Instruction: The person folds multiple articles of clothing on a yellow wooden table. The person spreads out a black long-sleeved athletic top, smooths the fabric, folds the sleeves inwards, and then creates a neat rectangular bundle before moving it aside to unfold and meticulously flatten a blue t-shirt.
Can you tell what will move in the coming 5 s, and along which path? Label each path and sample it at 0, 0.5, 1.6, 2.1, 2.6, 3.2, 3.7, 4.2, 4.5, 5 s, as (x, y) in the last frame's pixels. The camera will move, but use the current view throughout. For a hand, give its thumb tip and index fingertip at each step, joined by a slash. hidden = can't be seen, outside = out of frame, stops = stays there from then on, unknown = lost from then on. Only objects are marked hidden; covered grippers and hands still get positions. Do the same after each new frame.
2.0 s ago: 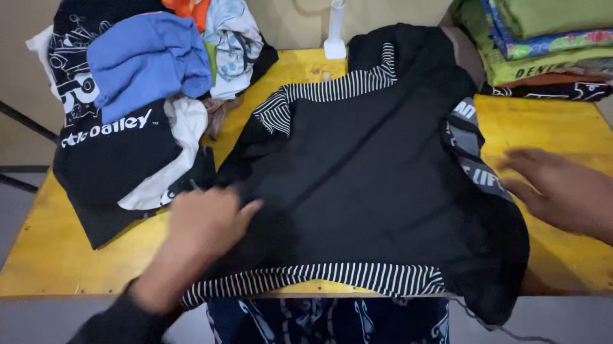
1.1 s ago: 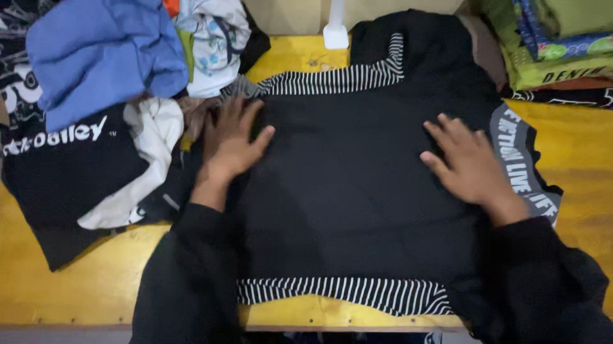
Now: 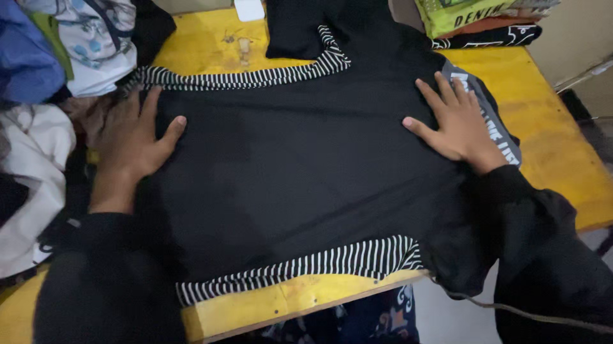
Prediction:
black athletic top with striped side panels: (302, 167) (308, 164) (306, 173) (310, 165) (328, 157) (315, 206) (318, 179) (308, 164) (308, 163) (305, 159)
left hand: (181, 120)/(154, 85) (225, 195)/(214, 172) (113, 320)/(123, 297) (142, 252)/(138, 236) (88, 264)/(85, 253) (106, 337)/(105, 328) (105, 267)/(114, 251) (186, 213)/(168, 196) (181, 217)/(163, 200) (179, 216)/(160, 196)
right hand: (405, 123)/(422, 80) (390, 178)/(390, 162) (581, 255)/(564, 246) (522, 193)/(524, 175) (561, 213)/(564, 202) (526, 322)/(497, 274) (581, 214)/(547, 191) (476, 209)/(494, 171) (488, 194)/(492, 163) (488, 143)/(496, 140)

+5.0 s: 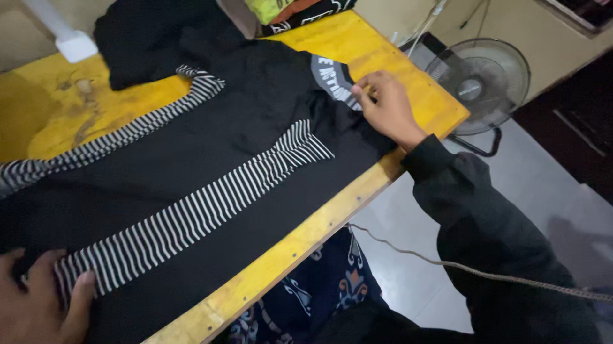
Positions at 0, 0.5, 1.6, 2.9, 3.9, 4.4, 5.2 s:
black athletic top with striped side panels: (201, 167) (197, 180) (202, 181) (202, 185) (215, 184) (213, 193) (213, 220)
left hand: (85, 280)/(49, 268) (132, 305)/(96, 263) (80, 285)/(64, 276) (48, 228)/(31, 207) (34, 212)/(13, 202) (43, 218)/(25, 208) (22, 295)/outside
right hand: (351, 96)/(357, 91) (328, 149)/(319, 128) (332, 151)/(326, 127) (288, 98)/(282, 74) (266, 88)/(271, 72) (281, 94)/(275, 56) (325, 124)/(330, 95)

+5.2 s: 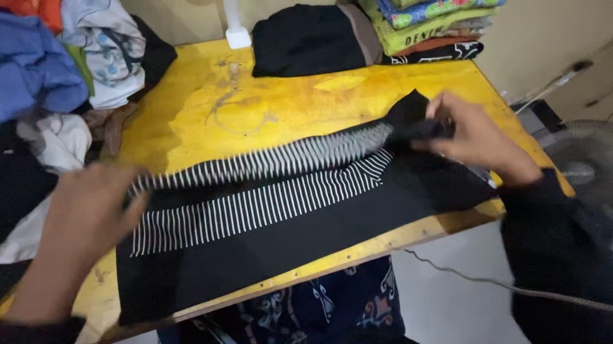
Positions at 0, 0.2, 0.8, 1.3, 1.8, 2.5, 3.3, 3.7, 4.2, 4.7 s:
black athletic top with striped side panels: (292, 196) (289, 198) (304, 143) (314, 151) (349, 138) (360, 135) (235, 159) (235, 155) (262, 153) (298, 145)
left hand: (146, 199)/(141, 177) (167, 244)/(163, 210) (215, 168)/(198, 134) (177, 170)/(148, 177) (256, 103)/(247, 92) (290, 176)/(292, 147) (213, 217)/(206, 202) (231, 218)/(227, 199) (156, 167)/(131, 175) (256, 83)/(240, 73)
right hand: (417, 146)/(431, 121) (413, 197)/(420, 163) (381, 110)/(388, 79) (380, 113)/(390, 89) (391, 108)/(397, 93) (371, 128)/(376, 109) (222, 117)/(226, 106) (238, 95)/(244, 89) (341, 110)/(344, 84) (372, 93)/(373, 84)

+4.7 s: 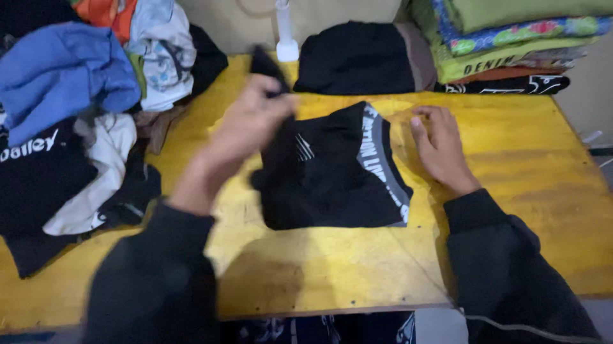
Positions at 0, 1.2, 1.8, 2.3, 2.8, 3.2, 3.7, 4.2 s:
black athletic top with striped side panels: (326, 167) (345, 160) (330, 166) (331, 166) (329, 165) (325, 163) (332, 164) (329, 160)
left hand: (291, 103)/(279, 91) (387, 211)/(390, 202) (282, 113)/(280, 112) (283, 128)/(273, 117) (341, 164)/(335, 128) (306, 132)/(297, 112) (303, 147)/(282, 141) (302, 139)/(301, 116)
right hand: (415, 120)/(418, 111) (375, 132)/(372, 102) (420, 97)/(412, 99) (376, 137)/(392, 138) (345, 164)/(346, 122) (361, 143)/(367, 111) (363, 147)/(377, 118) (359, 152)/(353, 140)

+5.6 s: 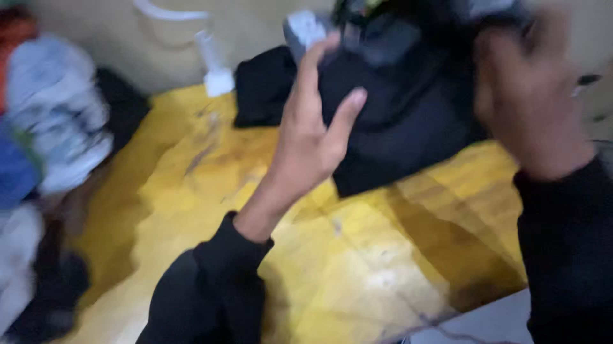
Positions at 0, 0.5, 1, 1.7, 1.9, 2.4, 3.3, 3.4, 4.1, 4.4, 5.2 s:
black athletic top with striped side panels: (402, 96) outside stops
blue t-shirt with red logo: (14, 158) (4, 138) outside (188, 280) (198, 229) (210, 182) (233, 219) (246, 184) (245, 168) (204, 178) (337, 131)
left hand: (353, 100)/(323, 55) (392, 98)/(386, 47) (21, 117)/outside (161, 93)/(172, 102) (60, 78)/(129, 89) (235, 164)/(170, 80) (240, 205)/(208, 134) (194, 166)/(154, 119) (122, 116)/(158, 126) (179, 130)/(215, 110) (275, 211)/(282, 174)
right hand: (489, 70)/(480, 56) (430, 107)/(442, 68) (389, 184)/(395, 155) (256, 161)/(250, 115) (319, 152)/(307, 129) (290, 119)/(288, 105) (311, 116)/(321, 127) (371, 75)/(379, 85) (410, 56)/(417, 48) (266, 173)/(260, 153) (445, 45)/(429, 3)

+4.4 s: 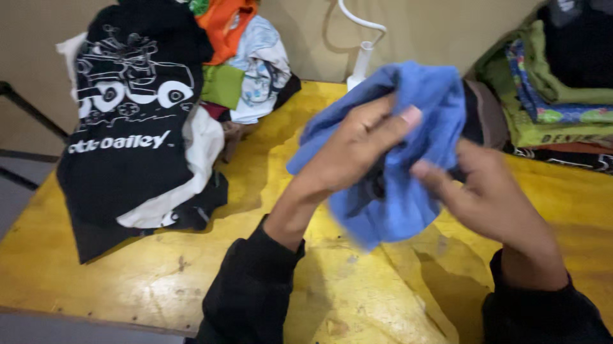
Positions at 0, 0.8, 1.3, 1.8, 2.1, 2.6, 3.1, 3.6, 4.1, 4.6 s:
blue t-shirt with red logo: (393, 153) (512, 141) (435, 129) (458, 183) (407, 229) (401, 228) (392, 265) (414, 108) (377, 227) (373, 249)
left hand: (409, 109)/(425, 103) (436, 200)/(440, 173) (306, 72)/(323, 46) (300, 143)/(290, 127) (308, 146)/(309, 120) (326, 311)/(333, 281) (327, 214)/(319, 193) unknown
right hand: (423, 169)/(421, 151) outside outside outside outside (468, 326)/(473, 298) (571, 249)/(594, 184) (445, 274)/(443, 235) (476, 316)/(470, 294) (434, 293)/(435, 235)

